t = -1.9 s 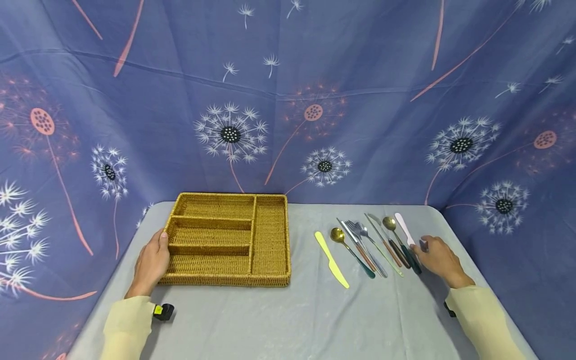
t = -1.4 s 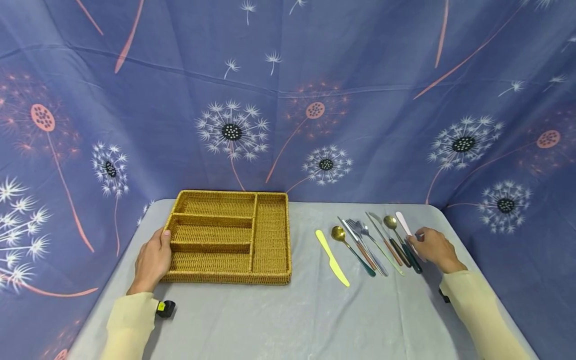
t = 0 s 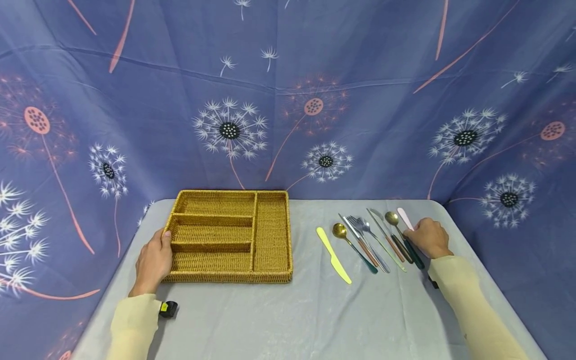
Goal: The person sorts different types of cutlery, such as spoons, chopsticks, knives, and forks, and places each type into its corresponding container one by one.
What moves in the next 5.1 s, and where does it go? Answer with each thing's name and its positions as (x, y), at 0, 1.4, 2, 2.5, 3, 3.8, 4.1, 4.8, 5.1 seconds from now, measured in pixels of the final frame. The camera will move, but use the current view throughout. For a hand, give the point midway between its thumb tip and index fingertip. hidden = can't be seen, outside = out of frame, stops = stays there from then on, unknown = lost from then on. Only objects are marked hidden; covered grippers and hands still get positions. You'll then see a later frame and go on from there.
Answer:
pink plastic knife: (411, 228) (419, 244) (405, 248) (382, 249) (343, 241) (294, 232) (281, 229) (271, 231) (271, 237)
right hand: (421, 237) (428, 249) (414, 250) (392, 250) (349, 240) (298, 229) (285, 231) (272, 234) (272, 236)

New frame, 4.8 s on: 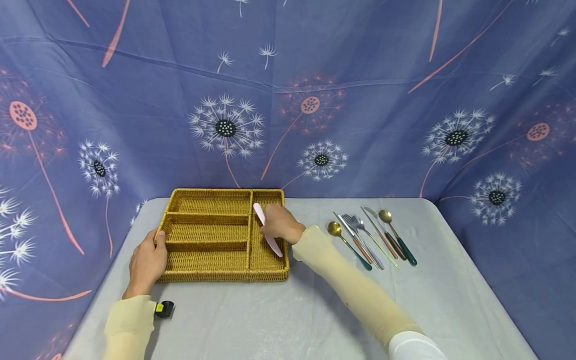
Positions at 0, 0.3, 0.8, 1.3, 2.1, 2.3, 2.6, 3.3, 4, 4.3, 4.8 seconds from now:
right hand: (268, 232) (268, 235) (269, 236) (275, 225) (325, 247) (337, 251) (356, 254) (395, 244) (411, 237) (411, 239) (408, 240)

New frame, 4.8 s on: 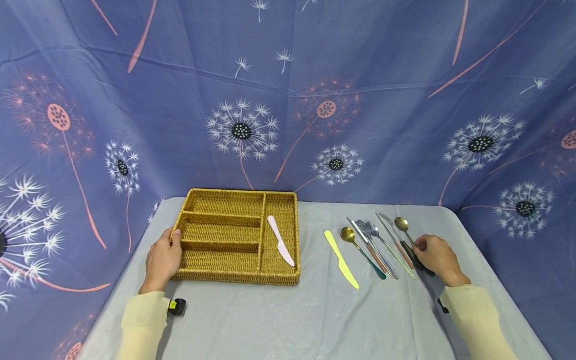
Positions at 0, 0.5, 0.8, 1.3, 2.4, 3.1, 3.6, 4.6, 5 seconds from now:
gold spoon with dark green handle: (415, 244) (414, 245) (417, 245) (421, 246) (396, 241) (348, 230) (311, 225) (253, 228) (237, 229)
right hand: (425, 249) (426, 250) (428, 251) (433, 251) (405, 246) (353, 233) (316, 230) (267, 233) (250, 227)

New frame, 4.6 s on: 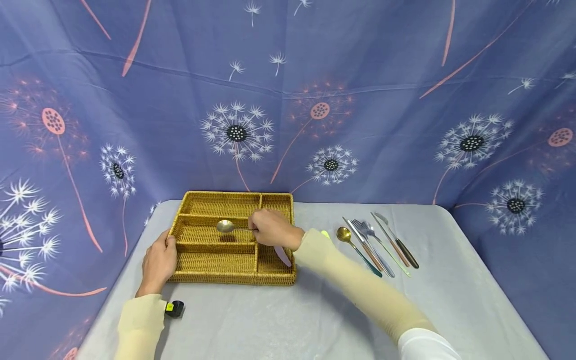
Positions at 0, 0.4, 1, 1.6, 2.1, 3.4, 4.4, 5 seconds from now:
gold spoon with dark green handle: (249, 229) (233, 230) (220, 234) (221, 239) stops
right hand: (263, 234) (246, 228) (228, 231) (227, 238) (228, 240) (259, 245) (356, 263) (405, 250)

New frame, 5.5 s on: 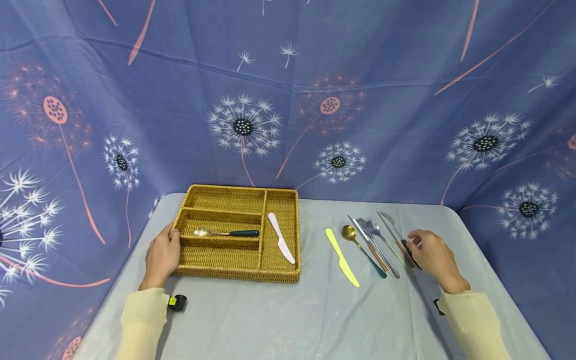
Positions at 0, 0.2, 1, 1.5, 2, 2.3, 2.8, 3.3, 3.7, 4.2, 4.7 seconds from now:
silver fork with dark brown handle: (403, 241) (404, 242) (404, 242) (405, 241) (407, 242) (408, 244) (405, 245) (393, 245) (379, 242) (357, 236) (341, 233)
right hand: (417, 243) (418, 249) (418, 252) (419, 251) (422, 254) (423, 257) (419, 258) (406, 255) (394, 252) (373, 248) (357, 243)

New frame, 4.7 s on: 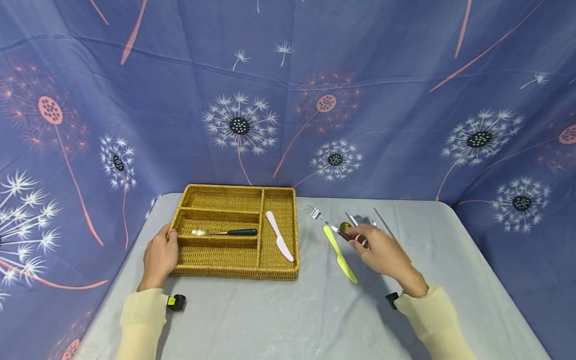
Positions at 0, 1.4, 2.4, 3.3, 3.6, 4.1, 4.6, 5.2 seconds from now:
silver fork with dark brown handle: (338, 230) (260, 203) (232, 199) (231, 207) stops
right hand: (354, 240) (276, 207) (247, 203) (246, 210) (244, 208) (246, 206) (252, 207) (281, 222)

